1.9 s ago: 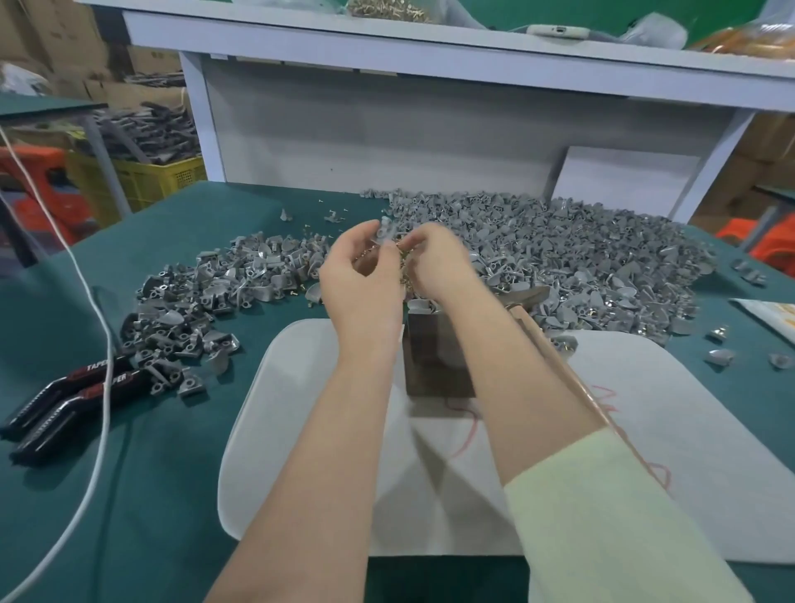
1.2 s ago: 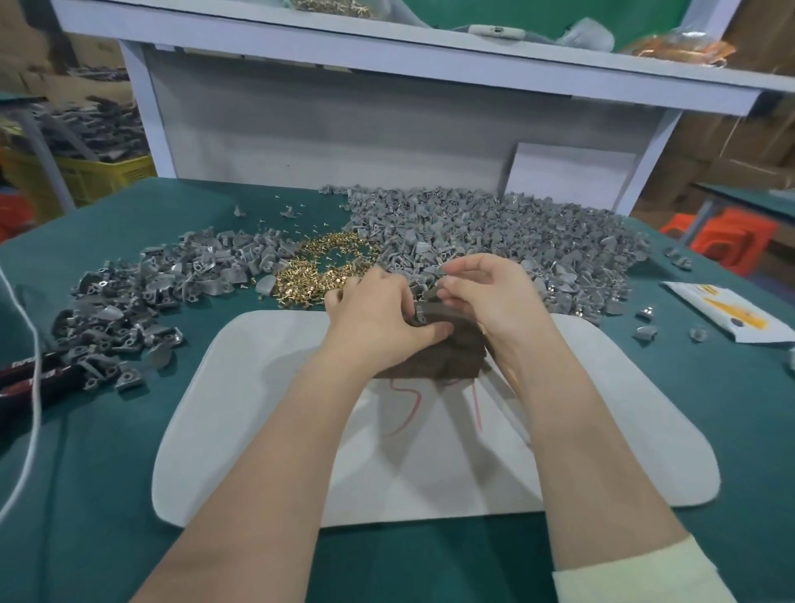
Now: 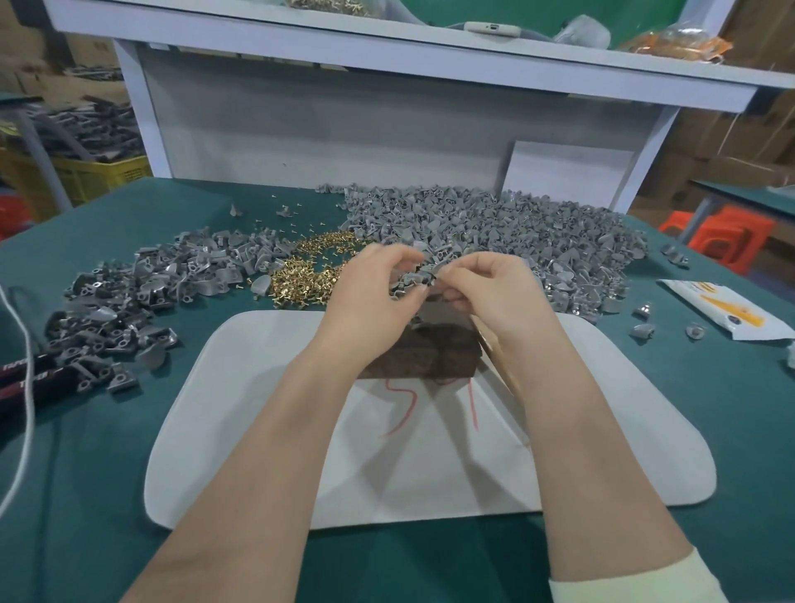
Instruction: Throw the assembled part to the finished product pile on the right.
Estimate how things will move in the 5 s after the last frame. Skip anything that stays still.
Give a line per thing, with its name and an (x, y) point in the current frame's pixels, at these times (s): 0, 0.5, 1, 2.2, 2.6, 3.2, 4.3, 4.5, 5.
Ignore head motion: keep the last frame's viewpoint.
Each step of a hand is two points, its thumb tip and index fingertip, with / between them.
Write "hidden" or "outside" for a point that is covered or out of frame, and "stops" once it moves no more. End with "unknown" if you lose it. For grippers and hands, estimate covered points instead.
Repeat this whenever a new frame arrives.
small grey metal part: (424, 279) (417, 315) (416, 317) (412, 313) (412, 311) (419, 313) stops
left hand: (421, 284)/(425, 259) (417, 312)/(419, 305) (419, 313)/(413, 314) (410, 314)/(411, 321) (408, 317)/(410, 321) (409, 315)/(407, 321) stops
right hand: (438, 274)/(435, 279) (418, 308)/(418, 315) (421, 301)/(418, 307) (416, 299)/(417, 305) (418, 307)/(417, 309) (433, 297)/(417, 308) (422, 306)/(420, 310) (420, 300)/(416, 304) (425, 303)/(420, 300)

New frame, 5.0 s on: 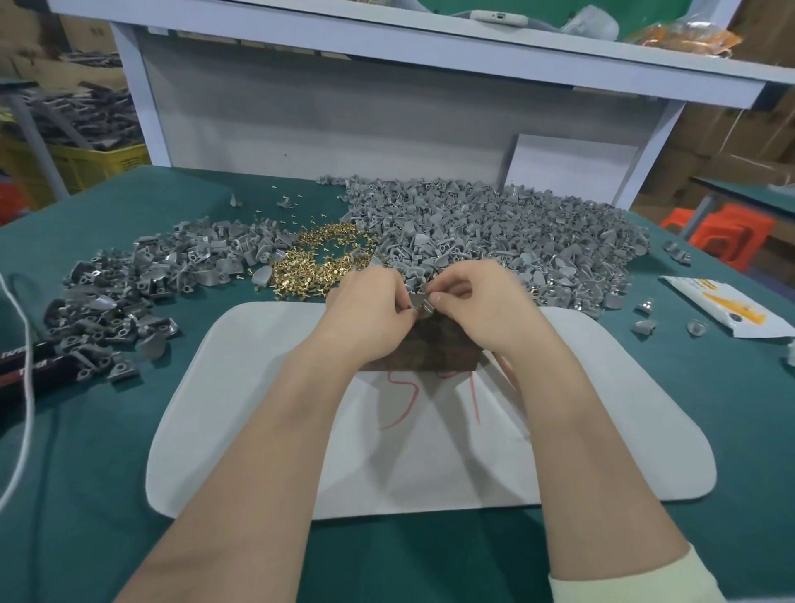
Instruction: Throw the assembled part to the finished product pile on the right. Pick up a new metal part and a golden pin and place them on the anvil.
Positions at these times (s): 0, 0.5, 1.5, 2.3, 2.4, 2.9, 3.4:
wooden-handled hammer: (503, 367) (495, 348) (481, 313) (464, 281) (476, 251) (455, 288) (476, 261)
small grey metal part: (421, 306) (414, 306) (419, 306) (401, 303) stops
left hand: (415, 307)/(411, 312) (418, 306)/(409, 315) (410, 306)/(403, 316) (400, 303)/(393, 315) stops
right hand: (427, 297)/(422, 294) (422, 293)/(415, 295) (476, 316)/(496, 341) (465, 292)/(438, 248) (481, 268)/(461, 212) (459, 304)/(426, 261) (482, 277)/(460, 224)

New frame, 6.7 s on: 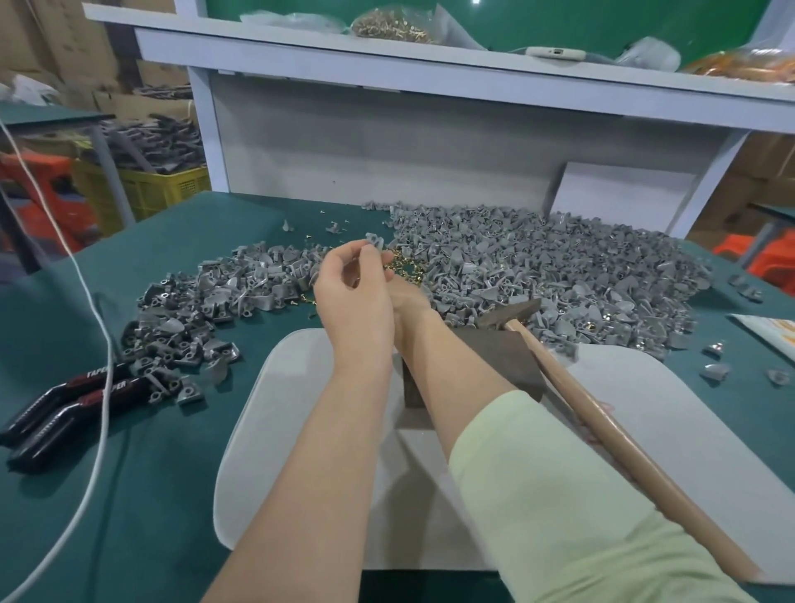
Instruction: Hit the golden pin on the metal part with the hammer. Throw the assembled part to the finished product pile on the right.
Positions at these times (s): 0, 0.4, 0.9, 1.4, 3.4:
small grey metal part: (373, 242) (423, 254) (484, 322) (481, 333) hidden
left hand: (364, 250)/(374, 243) (412, 259)/(423, 248) (485, 330)/(475, 330) (500, 339)/(482, 321) (260, 269)/(236, 255)

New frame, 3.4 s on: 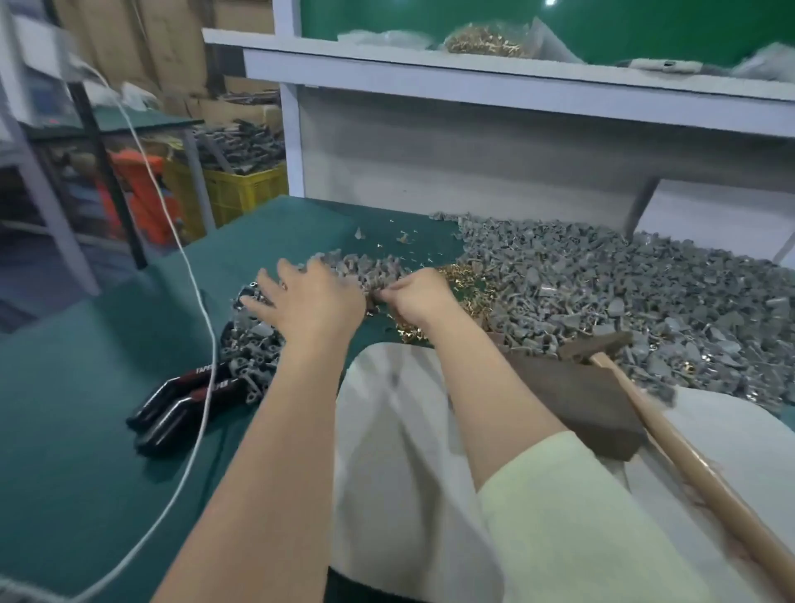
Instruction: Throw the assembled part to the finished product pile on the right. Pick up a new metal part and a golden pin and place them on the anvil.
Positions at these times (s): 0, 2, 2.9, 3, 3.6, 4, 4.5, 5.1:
small grey metal part: hidden (375, 258) (388, 270) (389, 270) (528, 293) (556, 343) (558, 366) (554, 367)
heap of loose grey metal parts: (280, 317) (299, 292) stops
left hand: (337, 282)/(314, 266) (384, 243)/(378, 241) (399, 256)/(393, 251) (400, 257)/(393, 253) (516, 271)/(527, 289) (545, 340)/(552, 335) (549, 369)/(553, 366) (554, 371)/(551, 370)

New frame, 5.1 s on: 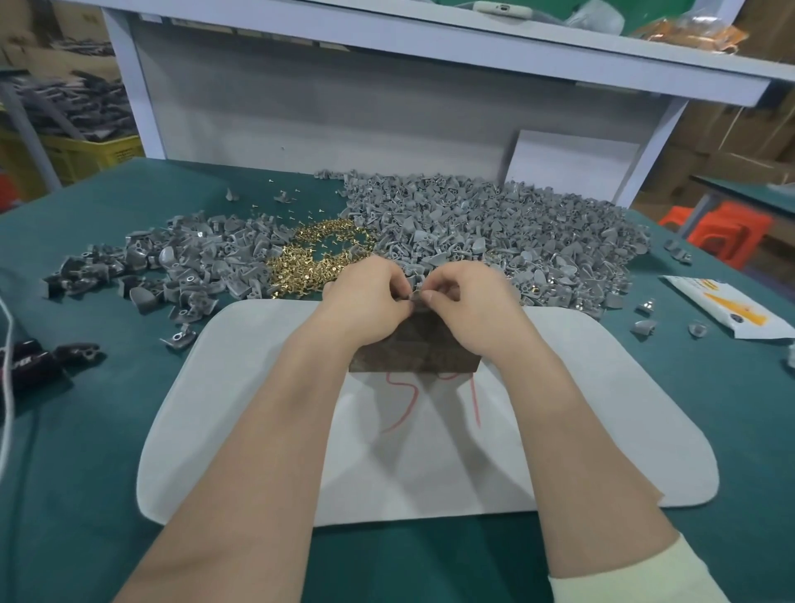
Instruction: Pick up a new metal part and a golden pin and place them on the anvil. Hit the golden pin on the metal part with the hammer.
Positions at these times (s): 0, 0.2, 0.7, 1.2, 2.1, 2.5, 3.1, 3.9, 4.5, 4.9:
wooden-handled hammer: (646, 485) (646, 485) (646, 485) (646, 485) (646, 485) (646, 485) (646, 485) (505, 258) (485, 261) (490, 251)
small grey metal part: (419, 300) (417, 300) (415, 301) (415, 301) (418, 303) (417, 301) (416, 303) (403, 298) (395, 298) (396, 296)
left hand: (419, 303)/(415, 302) (424, 302)/(418, 300) (424, 299)/(417, 300) (418, 301)/(415, 305) (417, 301)/(413, 303) (418, 300)/(414, 303) (419, 299)/(413, 302) (394, 297)/(390, 303) (387, 292)/(378, 298) (387, 293)/(379, 307)
right hand: (422, 290)/(415, 294) (425, 289)/(419, 292) (422, 290)/(416, 288) (417, 290)/(417, 292) (419, 289)/(417, 296) (420, 286)/(417, 290) (423, 290)/(416, 290) (501, 266)/(505, 274) (470, 279)/(448, 233) (481, 270)/(459, 221)

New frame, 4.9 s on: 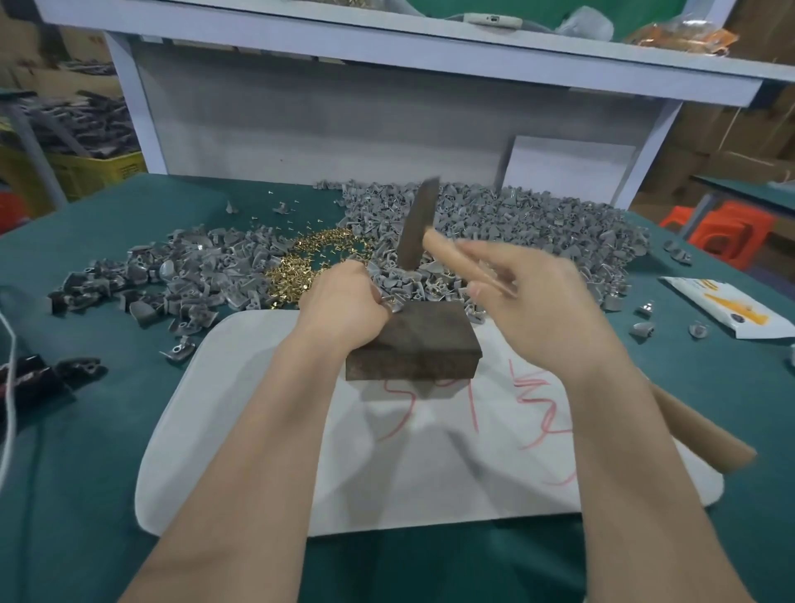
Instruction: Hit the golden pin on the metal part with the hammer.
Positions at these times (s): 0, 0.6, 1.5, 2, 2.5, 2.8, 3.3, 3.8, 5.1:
wooden-handled hammer: (462, 262) (446, 250) (424, 264) (421, 264) (427, 265) (463, 257) (441, 249) (424, 266) (420, 269)
small grey metal part: (393, 305) (415, 314) (413, 311) (411, 311) (415, 313) (404, 308) (410, 312) stops
left hand: (384, 301)/(376, 315) (404, 310)/(405, 317) (407, 312)/(408, 317) (412, 311)/(407, 314) (414, 312)/(407, 315) (394, 307)/(390, 312) (402, 310)/(397, 315) (416, 313)/(410, 318) (418, 311)/(409, 314)
right hand: (474, 277)/(452, 230) (433, 290)/(422, 288) (418, 295)/(417, 299) (416, 294)/(409, 286) (422, 298)/(410, 298) (467, 271)/(464, 221) (457, 282)/(417, 269) (419, 297)/(413, 298) (426, 299)/(411, 277)

